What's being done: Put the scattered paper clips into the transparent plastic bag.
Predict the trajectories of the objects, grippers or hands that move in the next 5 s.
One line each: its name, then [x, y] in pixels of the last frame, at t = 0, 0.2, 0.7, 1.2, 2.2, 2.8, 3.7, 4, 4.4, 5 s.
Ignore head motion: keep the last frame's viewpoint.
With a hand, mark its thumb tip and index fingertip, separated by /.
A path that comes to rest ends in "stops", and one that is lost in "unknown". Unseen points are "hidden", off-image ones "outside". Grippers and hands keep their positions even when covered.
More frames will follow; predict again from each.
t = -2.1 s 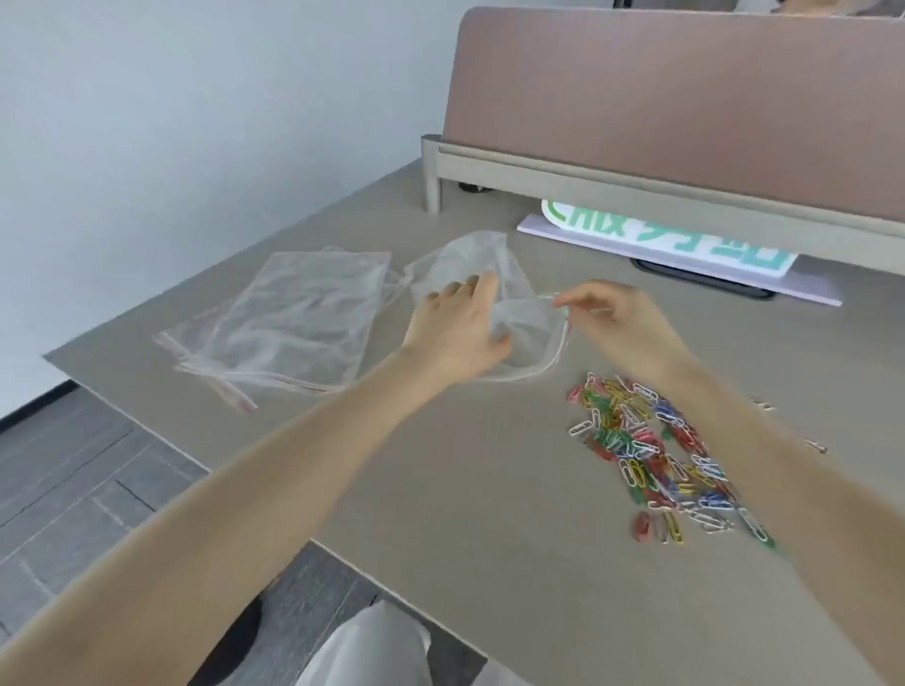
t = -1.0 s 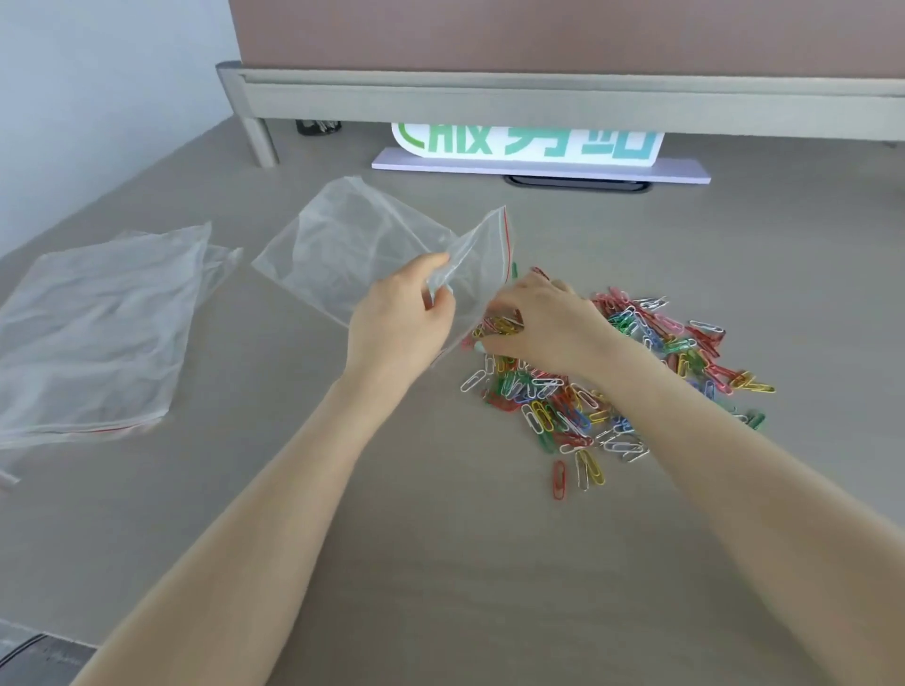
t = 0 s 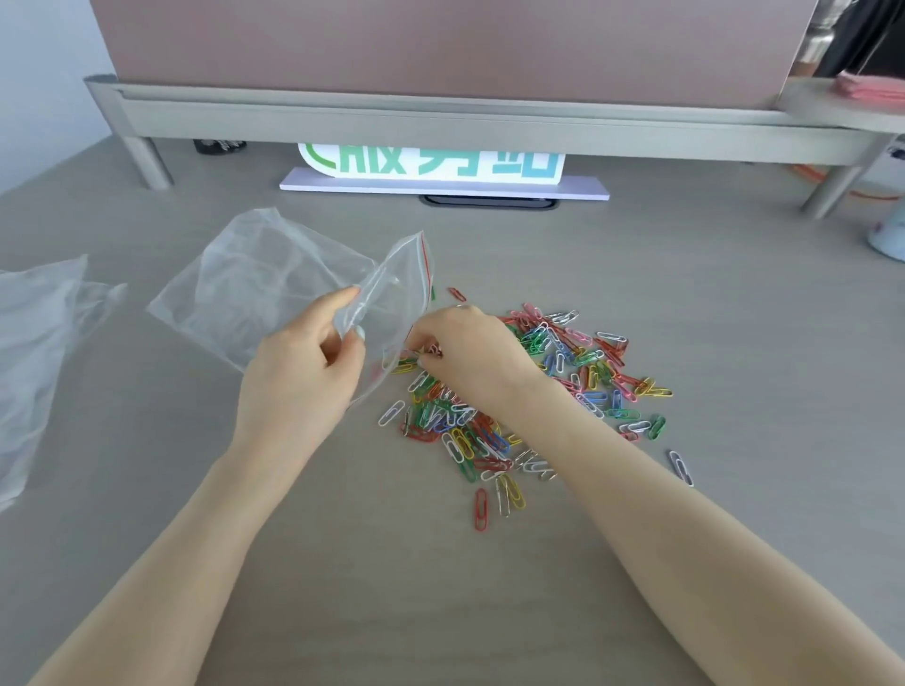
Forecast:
transparent zip bag: [300, 294] [308, 294] [306, 295] [288, 292] [252, 288] [253, 293] [287, 297] stops
bunch of colored paper clips: [428, 349] [441, 345] [434, 301] [348, 344] [296, 356] stops
bunch of colored paper clips: hidden hidden hidden hidden hidden hidden [456, 391] [455, 385] [453, 385] [406, 337]
left hand: [349, 329]/[361, 282] [334, 333]/[361, 282] [326, 328]/[349, 276] [311, 310]/[333, 259] [238, 298]/[263, 247] [251, 299]/[279, 248] [300, 310]/[323, 266] [313, 314]/[336, 276] [309, 312]/[333, 274] [306, 308]/[330, 264]
right hand: [433, 352]/[412, 351] [436, 351]/[420, 354] [443, 305]/[423, 301] [352, 342]/[339, 354] [427, 308]/[413, 304] [415, 389]/[391, 386] [432, 412]/[422, 355] [437, 398]/[421, 381] [451, 390]/[435, 391] [414, 345]/[384, 338]

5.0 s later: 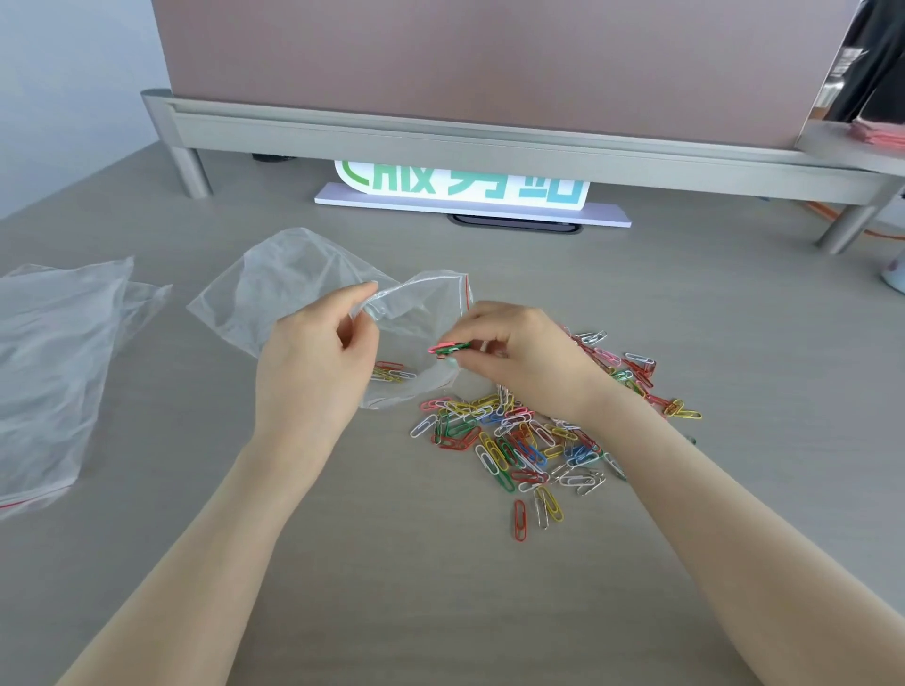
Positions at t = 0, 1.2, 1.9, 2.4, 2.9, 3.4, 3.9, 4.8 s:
transparent zip bag: [337, 303] [326, 302] [330, 307] [333, 308] [328, 312] [312, 305] [305, 307] [336, 312]
bunch of colored paper clips: [451, 348] [389, 362] [389, 362] [389, 362] [389, 362] hidden hidden hidden
bunch of colored paper clips: hidden [459, 413] [466, 408] [471, 413] [478, 382] [385, 314] hidden hidden
left hand: [356, 316]/[379, 275] [314, 302]/[334, 260] [344, 318]/[370, 279] [348, 320]/[374, 282] [355, 318]/[376, 281] [348, 311]/[366, 270] [359, 309]/[372, 273] [391, 323]/[406, 292]
right hand: [453, 356]/[426, 348] [439, 403]/[435, 379] [464, 422]/[440, 405] [474, 414]/[448, 410] [487, 383]/[461, 375] [399, 326]/[386, 325] [390, 316]/[420, 348] [511, 373]/[498, 358]

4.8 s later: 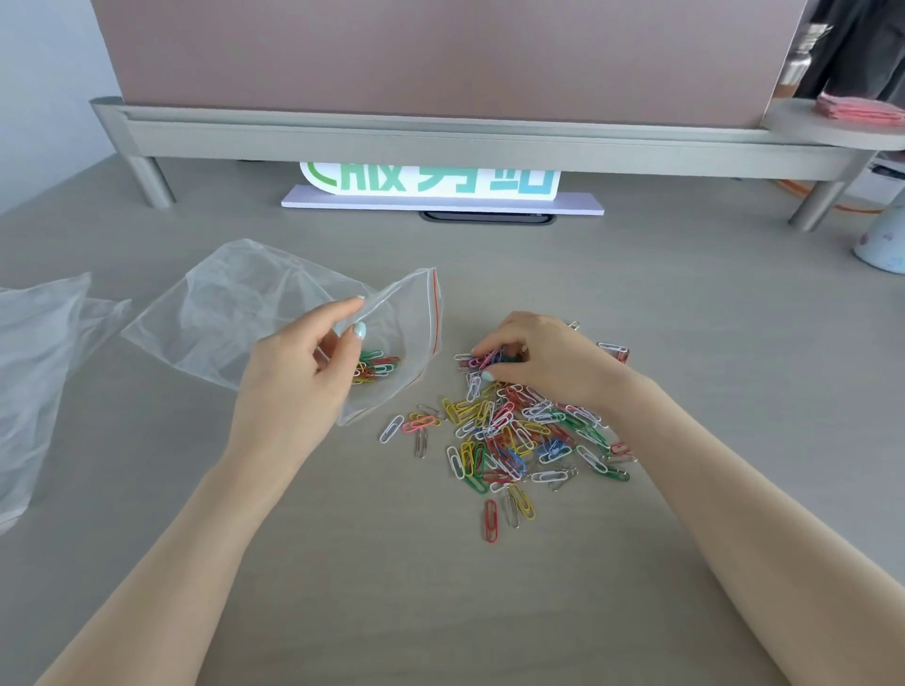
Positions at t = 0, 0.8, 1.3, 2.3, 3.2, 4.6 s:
bunch of colored paper clips: [488, 361] [486, 366] [425, 323] hidden hidden hidden
bunch of colored paper clips: hidden hidden hidden [475, 383] [479, 399] [367, 345]
left hand: [353, 327]/[367, 294] [355, 324]/[367, 293] [347, 322]/[365, 287] [335, 323]/[361, 287] [338, 326]/[364, 292] [325, 315]/[349, 276]
right hand: [484, 370]/[470, 355] [494, 358]/[485, 358] [420, 329]/[410, 318] [473, 352]/[462, 345] [481, 398]/[475, 398] [377, 351]/[365, 350]

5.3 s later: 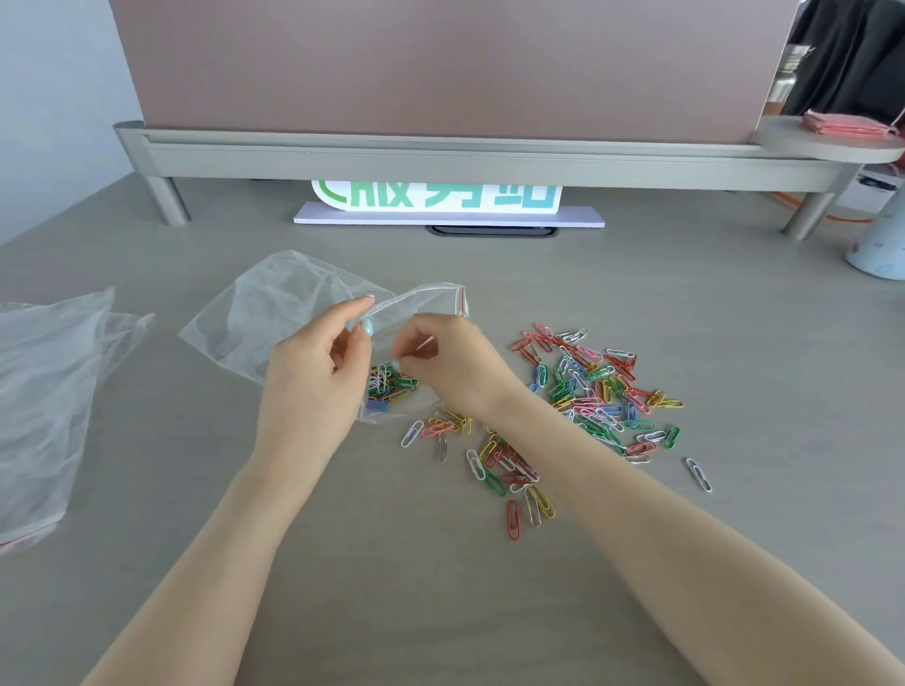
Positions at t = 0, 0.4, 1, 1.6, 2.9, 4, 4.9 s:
bunch of colored paper clips: hidden [516, 409] [524, 422] [543, 391] [381, 354] hidden hidden
bunch of colored paper clips: hidden hidden hidden hidden hidden [631, 372] [597, 386]
left hand: [354, 326]/[376, 291] [367, 335]/[387, 299] [365, 335]/[386, 299] [364, 333]/[388, 298] [356, 323]/[372, 285] [373, 340]/[394, 306] [384, 342]/[403, 312]
right hand: [409, 362]/[391, 359] [488, 425]/[494, 382] [514, 427]/[498, 419] [540, 394]/[524, 383] [362, 344]/[360, 349] [631, 363]/[637, 349] [604, 392]/[585, 379]

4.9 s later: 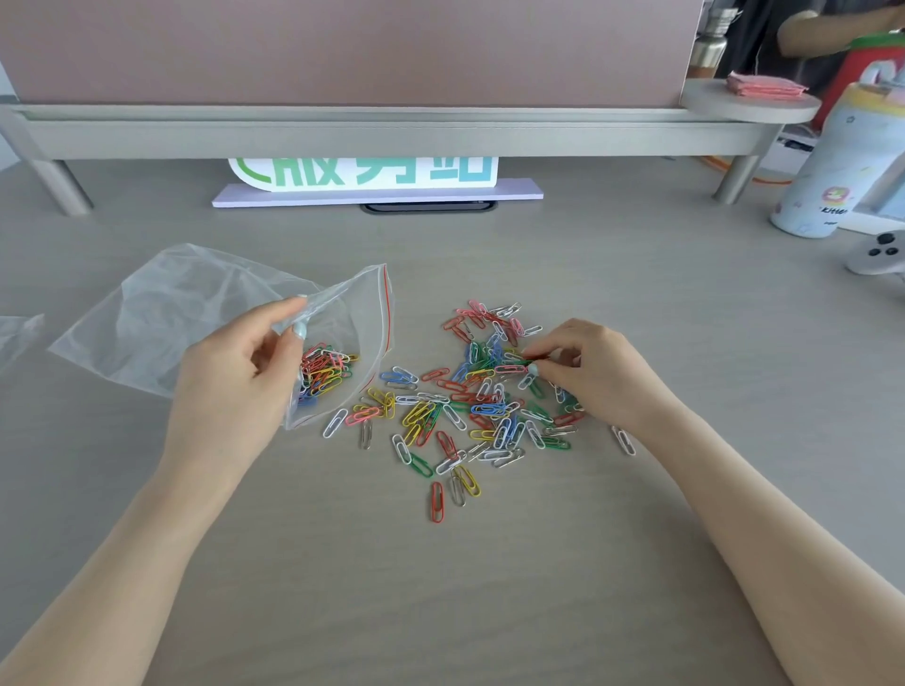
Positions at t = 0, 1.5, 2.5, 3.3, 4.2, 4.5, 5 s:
bunch of colored paper clips: [529, 359] [526, 367] [318, 319] hidden hidden hidden hidden
left hand: [293, 329]/[313, 295] [294, 331]/[315, 295] [252, 306]/[272, 264] [268, 312]/[290, 270] [280, 322]/[302, 279] [286, 321]/[309, 282] [291, 325]/[313, 285]
right hand: [536, 364]/[517, 353] [529, 368]/[513, 365] [318, 320]/[312, 314] [425, 275]/[423, 292] [485, 349]/[461, 335] [476, 357]/[481, 322] [493, 339]/[482, 334]

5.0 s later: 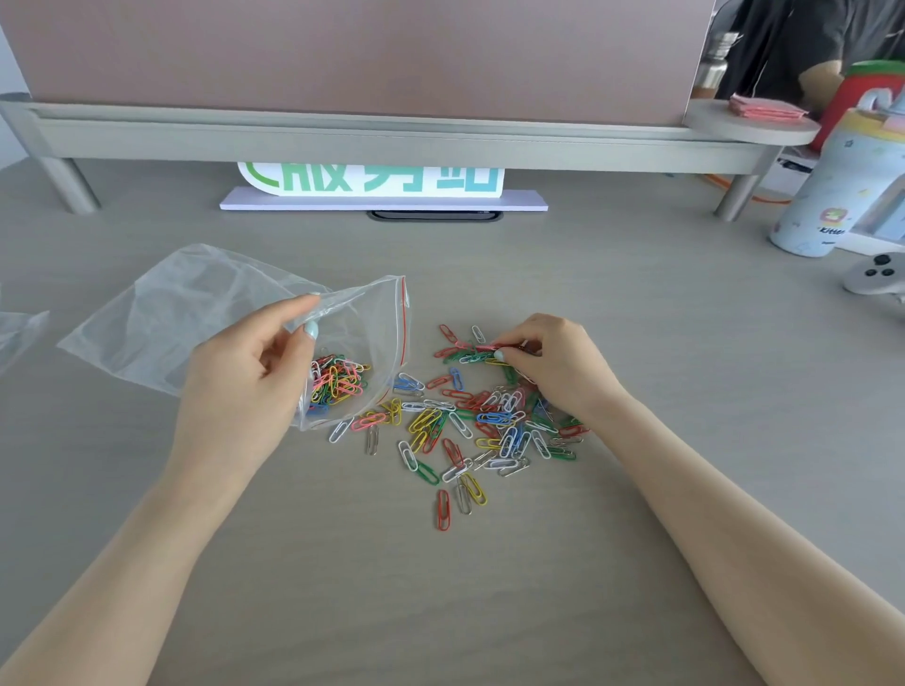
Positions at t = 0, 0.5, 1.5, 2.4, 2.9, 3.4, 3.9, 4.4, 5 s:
bunch of colored paper clips: [495, 351] [510, 342] [318, 359] hidden hidden hidden hidden hidden hidden
bunch of colored paper clips: hidden hidden hidden hidden [473, 352] [473, 348] [481, 352] [493, 344] [315, 346]
left hand: [302, 329]/[325, 290] [304, 330]/[327, 290] [288, 324]/[313, 279] [289, 321]/[312, 279] [295, 321]/[315, 281] [296, 326]/[320, 288] [287, 327]/[313, 284] [284, 328]/[312, 287] [281, 317]/[302, 267]
right hand: [499, 348]/[487, 343] [512, 340]/[504, 340] [320, 373]/[314, 391] [325, 364]/[332, 378] [487, 341]/[504, 308] [455, 356]/[454, 332] [479, 349]/[476, 351] [492, 340]/[488, 348] [320, 346]/[312, 353]

